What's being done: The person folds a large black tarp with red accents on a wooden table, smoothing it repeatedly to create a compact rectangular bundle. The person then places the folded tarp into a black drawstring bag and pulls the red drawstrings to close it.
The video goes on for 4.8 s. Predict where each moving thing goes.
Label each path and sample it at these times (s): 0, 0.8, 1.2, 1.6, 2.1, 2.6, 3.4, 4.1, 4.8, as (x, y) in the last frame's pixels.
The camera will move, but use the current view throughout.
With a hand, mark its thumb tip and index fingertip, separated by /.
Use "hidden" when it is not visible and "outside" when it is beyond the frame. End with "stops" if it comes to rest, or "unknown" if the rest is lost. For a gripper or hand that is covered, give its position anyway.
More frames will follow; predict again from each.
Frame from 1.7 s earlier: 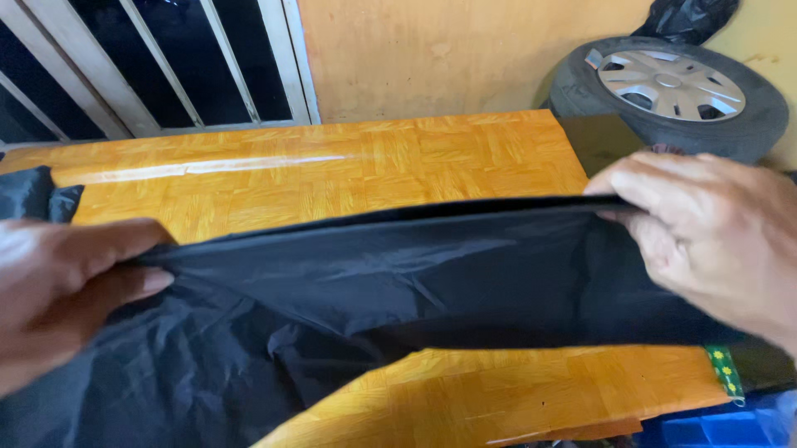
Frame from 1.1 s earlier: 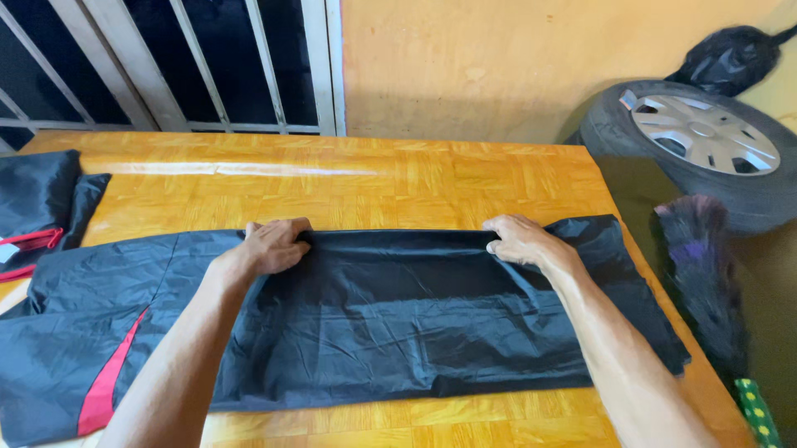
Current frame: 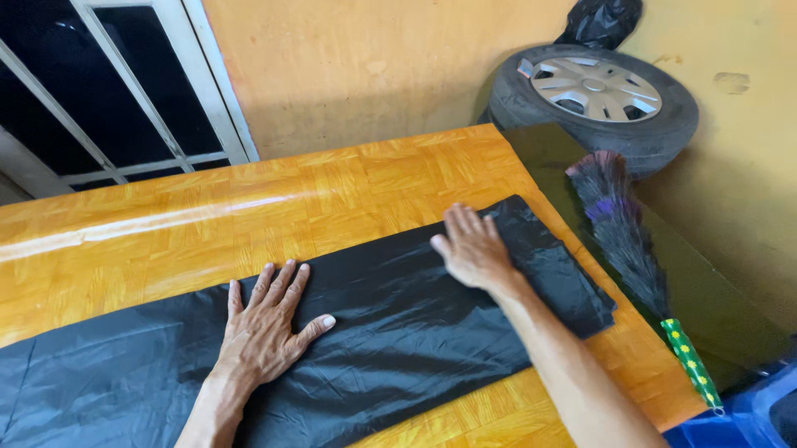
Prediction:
left hand: (330, 321)/(307, 267) (348, 308)/(328, 270) (336, 305)/(324, 271) (337, 310)/(322, 272) (337, 308)/(324, 270) (332, 308)/(320, 271) (226, 294)/(177, 285) (181, 385)/(125, 355) (136, 402)/(120, 365)
right hand: (434, 235)/(448, 208) (381, 277)/(390, 236) (454, 281)/(467, 247) (385, 348)/(393, 268) (518, 312)/(540, 268) (339, 299)/(348, 256) (293, 291)/(303, 256) (293, 294)/(303, 259) (136, 348)/(147, 309)

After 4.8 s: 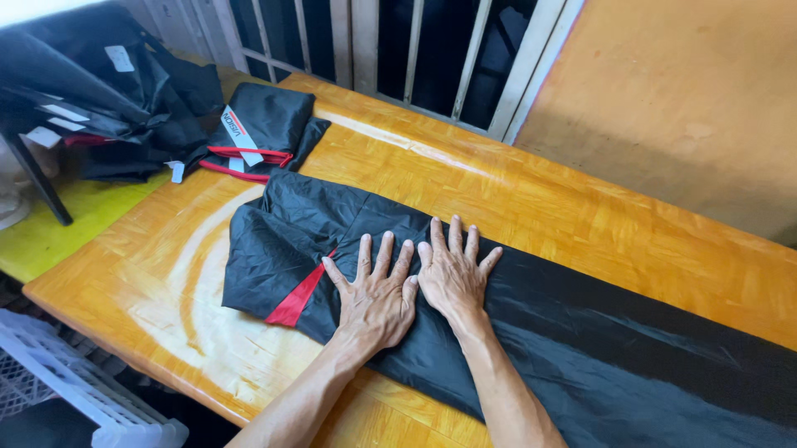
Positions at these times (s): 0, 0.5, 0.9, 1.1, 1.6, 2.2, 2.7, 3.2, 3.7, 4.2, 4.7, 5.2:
black tarp with red accent: (504, 336) (504, 336) (504, 336) (504, 336) (504, 336) (504, 336) (504, 336) (504, 336) (473, 324) stops
left hand: (413, 280)/(410, 247) (407, 241)/(385, 207) (374, 218)/(333, 181) (371, 215)/(321, 176) (411, 256)/(398, 220) (366, 241)/(361, 212) (357, 246)/(357, 215) (254, 214)/(236, 200) (237, 269)/(232, 277) (365, 270)/(351, 238) (362, 225)/(334, 193) (328, 209)/(298, 183)
right hand: (423, 243)/(436, 222) (422, 247)/(434, 224) (416, 247)/(434, 226) (411, 248)/(434, 226) (408, 258)/(435, 223) (402, 255)/(413, 229) (374, 236)/(402, 215) (374, 237)/(403, 216) stops

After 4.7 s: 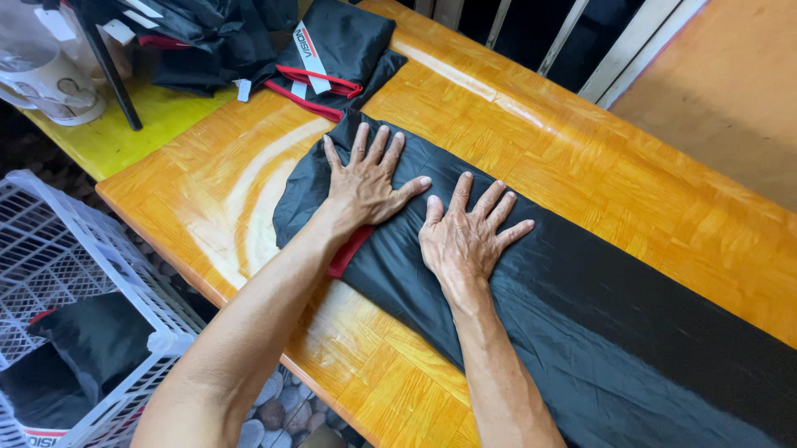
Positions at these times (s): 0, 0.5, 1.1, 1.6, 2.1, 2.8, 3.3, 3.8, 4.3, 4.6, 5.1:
left hand: (429, 180)/(402, 139) (395, 156)/(365, 122) (429, 253)/(415, 191) (432, 263)/(413, 189) (402, 206)/(381, 157) (447, 255)/(435, 187) (491, 333)/(498, 250) (491, 335)/(501, 253) (471, 320)/(499, 248) (484, 319)/(496, 244) (501, 224)/(538, 183)
right hand: (435, 199)/(470, 178) (434, 199)/(469, 179) (435, 201)/(469, 182) (432, 196)/(452, 171) (433, 200)/(455, 173) (600, 265)/(621, 239) (598, 262)/(631, 239) (538, 362)/(583, 314) outside/(770, 432) outside (710, 335)/(722, 303)

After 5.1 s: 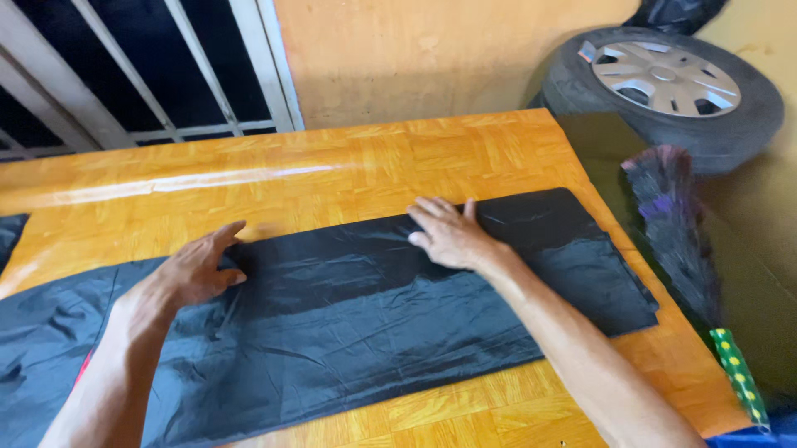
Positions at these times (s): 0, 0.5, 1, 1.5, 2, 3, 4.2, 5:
black tarp with red accent: (305, 324) (327, 324) (318, 262) (340, 344) (339, 312) stops
left hand: (239, 277)/(242, 224) (244, 280)/(254, 252) (203, 218)/(200, 204) (226, 446)/outside (233, 441)/(237, 400) (297, 273)/(260, 233) (198, 266)/(151, 245) (155, 270)/(149, 248)
right hand: (413, 236)/(408, 209) (440, 242)/(441, 225) (463, 197)/(447, 178) (504, 382)/(490, 392) (364, 293)/(366, 245) (327, 274)/(335, 231) (505, 225)/(530, 199) (176, 293)/(175, 258)

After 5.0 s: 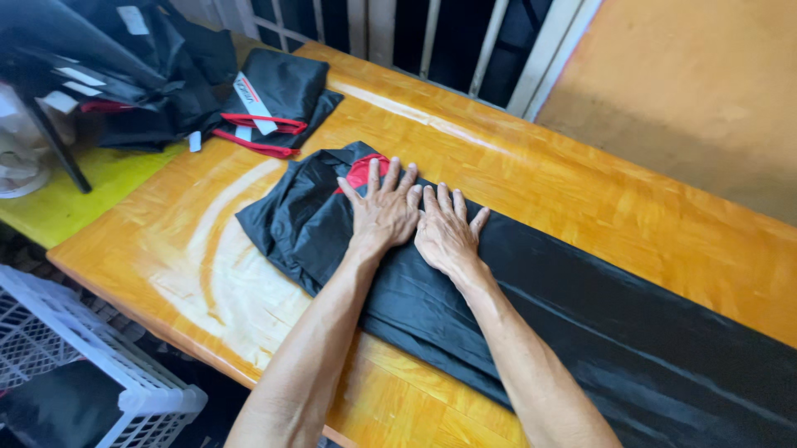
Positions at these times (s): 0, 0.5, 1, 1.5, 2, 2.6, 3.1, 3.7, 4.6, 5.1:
left hand: (417, 190)/(414, 169) (414, 190)/(384, 160) (414, 186)/(376, 154) (404, 193)/(375, 152) (381, 195)/(362, 156) (421, 277)/(408, 213) (407, 282)/(384, 211) (355, 248)/(331, 203) (463, 286)/(453, 215) (491, 292)/(490, 232)
right hand: (419, 216)/(428, 188) (408, 212)/(419, 186) (402, 211)/(419, 187) (399, 212)/(419, 187) (399, 212)/(419, 187) (397, 226)/(421, 187) (400, 259)/(412, 227) (380, 307)/(408, 239) (468, 302)/(509, 246) (645, 357)/(684, 322)

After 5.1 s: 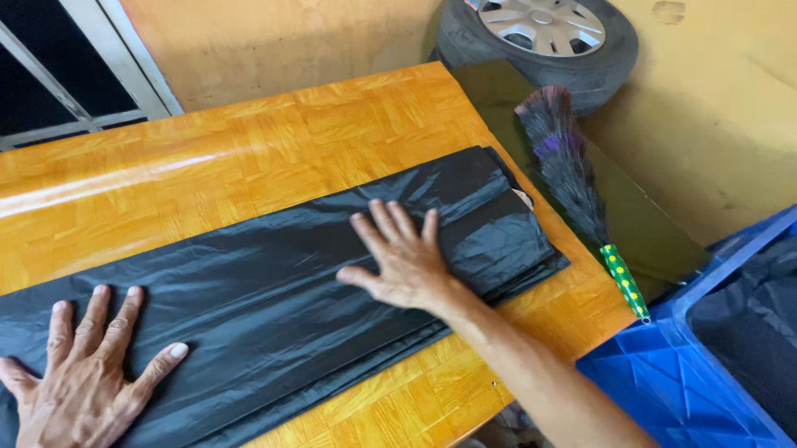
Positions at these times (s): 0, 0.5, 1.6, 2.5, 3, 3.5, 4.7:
black tarp with red accent: (218, 330) (218, 330) (218, 330) (218, 330) (218, 330) (288, 295) (283, 299)
left hand: (183, 343)/(137, 285) (300, 309)/(268, 257) (402, 322)/(380, 256) (403, 322)/(381, 256) (402, 323)/(390, 258) (506, 206)/(482, 206) (460, 189)/(461, 188)
right hand: (339, 271)/(355, 213) (429, 233)/(451, 192) (494, 201)/(508, 176) (501, 284)/(511, 242) (530, 253)/(556, 226) (511, 274)/(502, 262) (500, 217)/(490, 207)

